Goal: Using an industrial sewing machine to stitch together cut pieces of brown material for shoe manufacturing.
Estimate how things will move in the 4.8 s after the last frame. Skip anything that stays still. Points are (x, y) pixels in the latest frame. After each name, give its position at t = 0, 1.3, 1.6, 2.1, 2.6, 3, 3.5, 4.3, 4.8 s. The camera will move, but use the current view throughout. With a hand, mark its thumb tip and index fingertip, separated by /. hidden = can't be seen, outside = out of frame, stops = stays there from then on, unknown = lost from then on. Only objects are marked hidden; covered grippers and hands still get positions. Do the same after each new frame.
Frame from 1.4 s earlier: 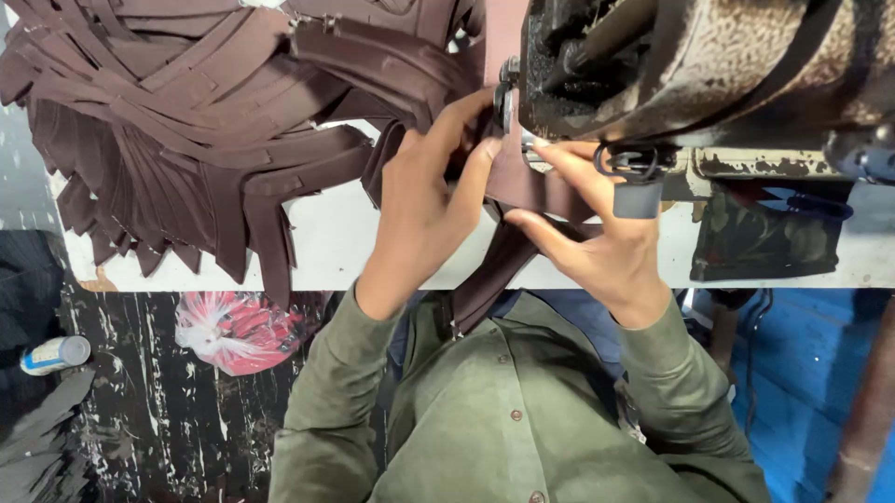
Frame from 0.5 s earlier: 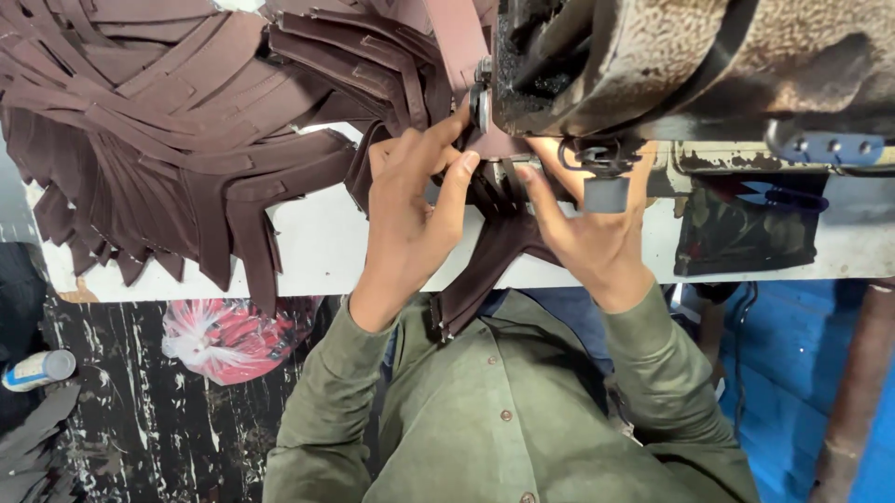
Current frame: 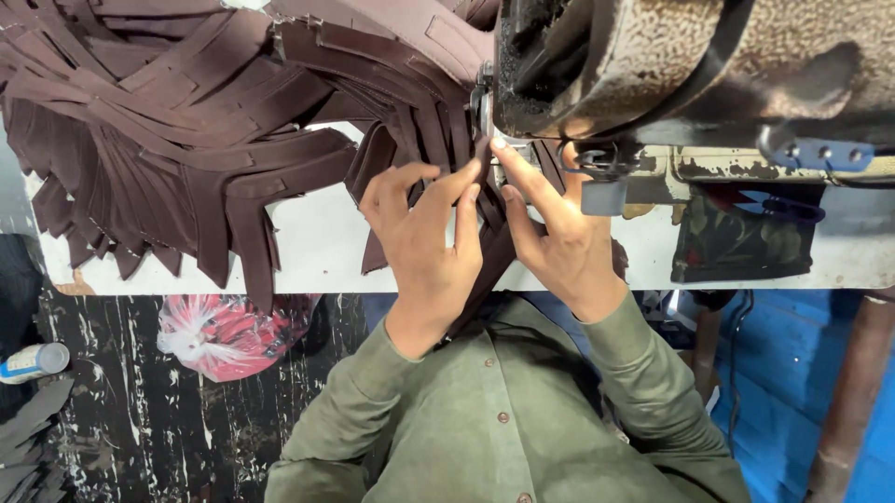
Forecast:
brown Y-shaped shoe piece: (461, 56) (441, 68) (441, 68) hidden hidden hidden hidden hidden hidden
brown Y-shaped shoe piece: hidden (499, 250) (495, 235) (489, 213) (485, 196) (497, 179) (493, 145) (478, 123) (476, 133)
left hand: (472, 191)/(470, 165) (482, 203)/(473, 151) (475, 171)/(470, 122) (472, 194)/(463, 148) (471, 187)/(459, 139) (477, 153)/(468, 116) (496, 168)/(472, 112) (461, 107)/(478, 45) (461, 100)/(488, 62)
right hand: (511, 188)/(503, 146) (501, 272)/(520, 233) (511, 258)/(513, 225) (512, 229)/(509, 192) (510, 222)/(511, 183) (521, 191)/(524, 151) (515, 195)/(526, 150) (492, 189)/(507, 179) (493, 188)/(512, 169)

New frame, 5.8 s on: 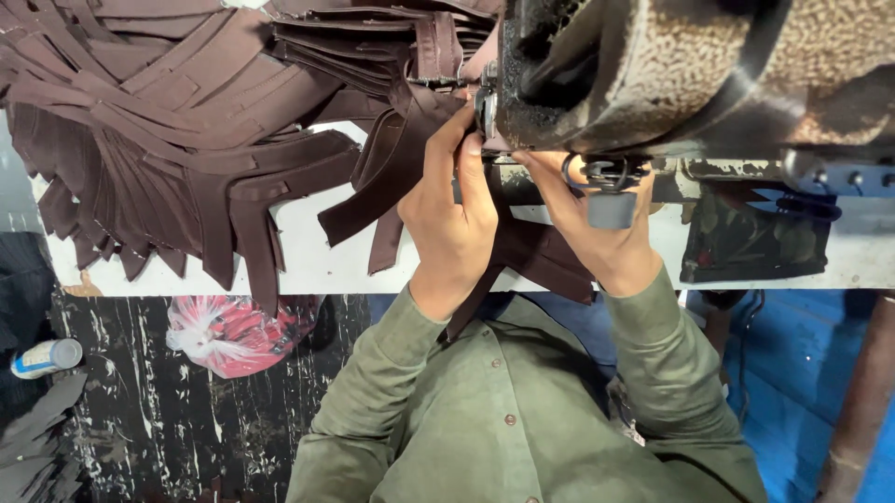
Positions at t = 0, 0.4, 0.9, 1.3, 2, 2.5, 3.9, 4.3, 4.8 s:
brown Y-shaped shoe piece: (427, 119) (442, 114) (463, 123) (455, 125) (509, 159) (500, 107) (460, 60) hidden hidden
small stack of brown shoe pieces: (517, 247) (517, 247) (517, 247) (517, 247) (517, 247) (517, 247) (551, 260) (499, 253) (514, 271)
left hand: (473, 139)/(469, 110) (539, 210)/(470, 146) (486, 101)/(493, 75) (483, 106)/(482, 84) (495, 153)/(487, 110) (493, 172)/(487, 126) (521, 235)/(494, 192) (480, 271)/(471, 222) (331, 226)/(245, 225)
right hand: (572, 169)/(543, 143) (570, 166)/(543, 133) (585, 151)/(558, 122) (556, 155)/(539, 141) (523, 214)/(544, 165) (554, 174)/(541, 174) (526, 234)/(565, 161) (522, 263)/(527, 207) (527, 266)/(533, 228)

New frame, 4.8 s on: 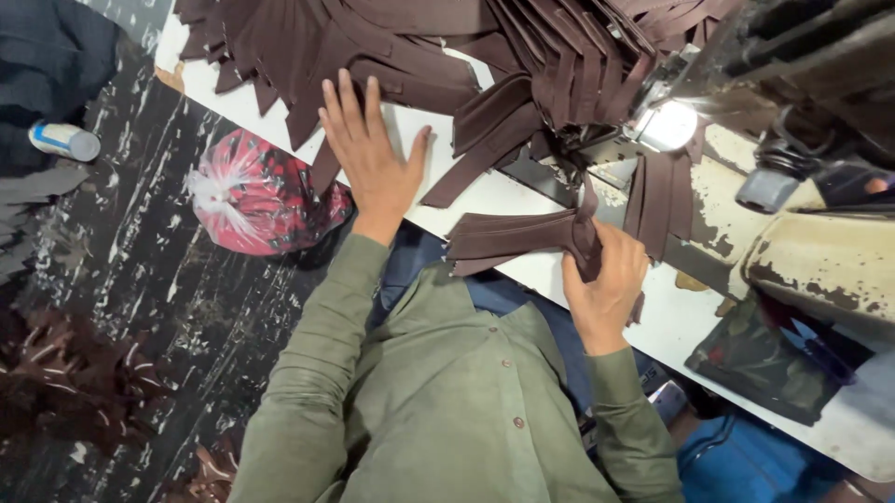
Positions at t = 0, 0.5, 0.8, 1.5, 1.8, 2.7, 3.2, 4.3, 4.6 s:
small stack of brown shoe pieces: (573, 233) (611, 256) (571, 238) (565, 225) (577, 222) (575, 271) (615, 277) (675, 198) (675, 198)
large pile of brown shoe pieces: (336, 42) (336, 42) (336, 42) outside outside outside stops
bunch of brown shoe pieces: hidden hidden hidden hidden hidden (606, 254) (631, 259) hidden hidden
left hand: (427, 130)/(367, 82) (426, 126)/(375, 84) (402, 129)/(370, 76) (351, 58)/(320, 2) (328, 32)/outside (552, 264)/(581, 198) (567, 269)/(615, 207) (617, 182)/(637, 135) (635, 150)/(651, 102)
right hand: (568, 255)/(594, 222) (607, 276)/(639, 241) (564, 257)/(598, 229) (564, 251)/(593, 220) (572, 249)/(601, 219) (587, 294)/(673, 234) (601, 299)/(671, 246) (545, 264)/(590, 234) (586, 248)/(610, 219)

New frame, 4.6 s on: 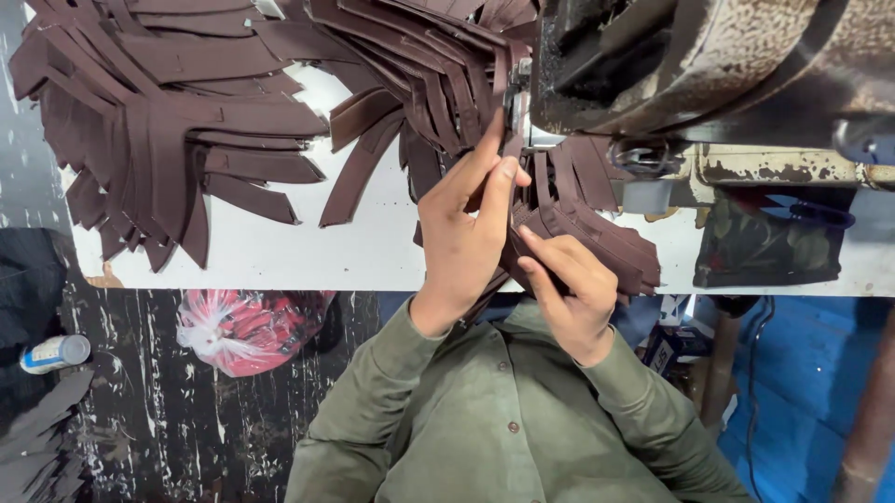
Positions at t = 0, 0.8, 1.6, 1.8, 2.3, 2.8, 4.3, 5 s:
brown Y-shaped shoe piece: (517, 224) (519, 177) (517, 144) (519, 129) (507, 126) (450, 89) (482, 151) (510, 156)
left hand: (508, 165)/(499, 112) (501, 175)/(494, 135) (520, 168)/(500, 111) (506, 146)/(492, 96) (496, 115)/(509, 62) (492, 129)/(487, 99) (489, 72)/(513, 47) (495, 140)/(491, 106)
right hand: (520, 260)/(526, 228) (544, 209)/(545, 170) (540, 203)/(549, 151) (524, 211)/(541, 150) (510, 192)/(521, 163) (541, 163)/(555, 139) (561, 163)/(573, 181) (516, 213)/(529, 152)

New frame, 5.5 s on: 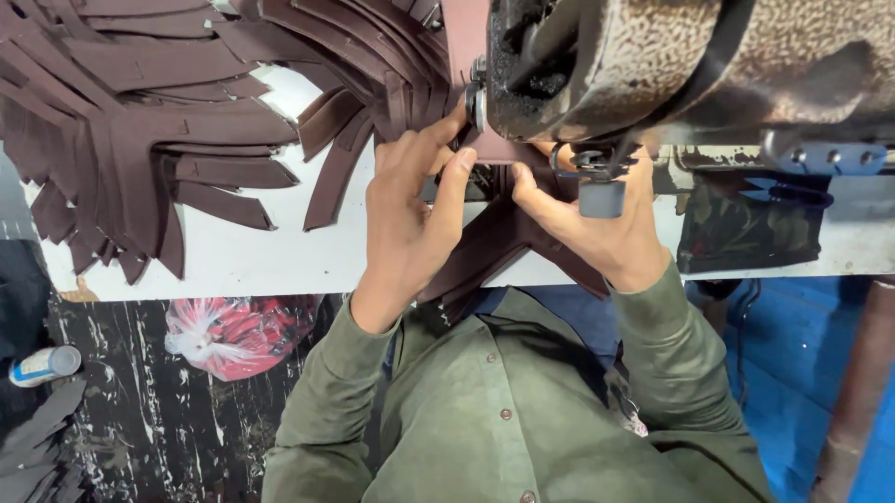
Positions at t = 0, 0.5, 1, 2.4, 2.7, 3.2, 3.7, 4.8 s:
brown Y-shaped shoe piece: (475, 91) (459, 63) (457, 66) (443, 52) hidden hidden hidden hidden
brown Y-shaped shoe piece: hidden hidden hidden (519, 240) (494, 246) (498, 227) (486, 167) (479, 131)
left hand: (468, 157)/(461, 113) (489, 181)/(462, 122) (465, 189)/(462, 151) (504, 225)/(502, 203) (476, 193)/(463, 132) (476, 172)/(461, 109) (463, 159)/(451, 117) (468, 125)/(463, 82)
right hand: (535, 182)/(521, 178) (531, 183)/(535, 156) (488, 157)/(475, 153) (548, 249)/(547, 230) (518, 253)/(515, 241) (513, 243)/(517, 209) (514, 194)/(515, 159) (485, 203)/(499, 149)

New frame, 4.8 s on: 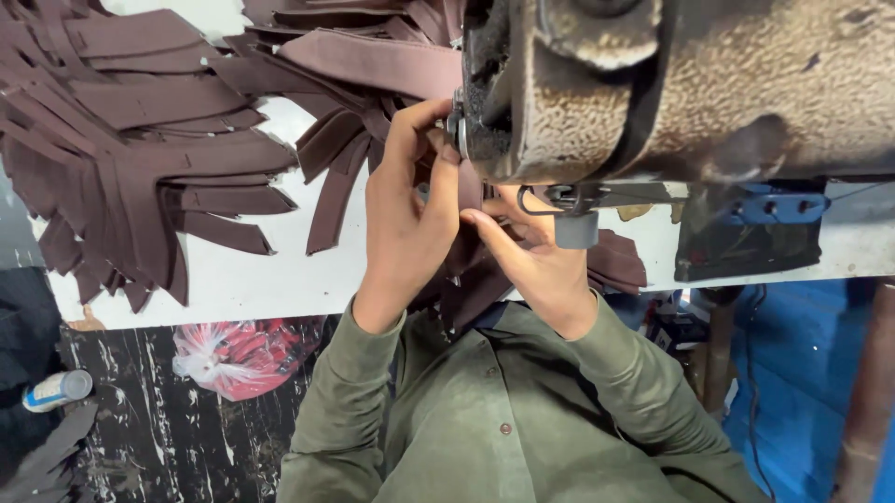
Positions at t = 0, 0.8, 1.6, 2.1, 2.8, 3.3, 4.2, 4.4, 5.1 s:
brown Y-shaped shoe piece: (464, 154) (452, 158) (400, 131) (448, 207) (467, 164) (435, 94) (423, 74) (416, 83) (420, 73)
left hand: (452, 150)/(446, 108) (429, 129)/(452, 86) (443, 181)/(430, 133) (410, 161)/(408, 115) (447, 175)/(438, 128) (439, 189)/(433, 142) (463, 215)/(461, 196) (474, 215)/(465, 196) (503, 259)/(500, 228)
right hand: (474, 223)/(486, 169) (469, 203)/(479, 156) (550, 177)/(533, 148) (517, 174)/(521, 167) (484, 224)/(488, 164) (499, 219)/(499, 186) (498, 214)/(486, 166) (516, 225)/(522, 165) (539, 269)/(533, 251)

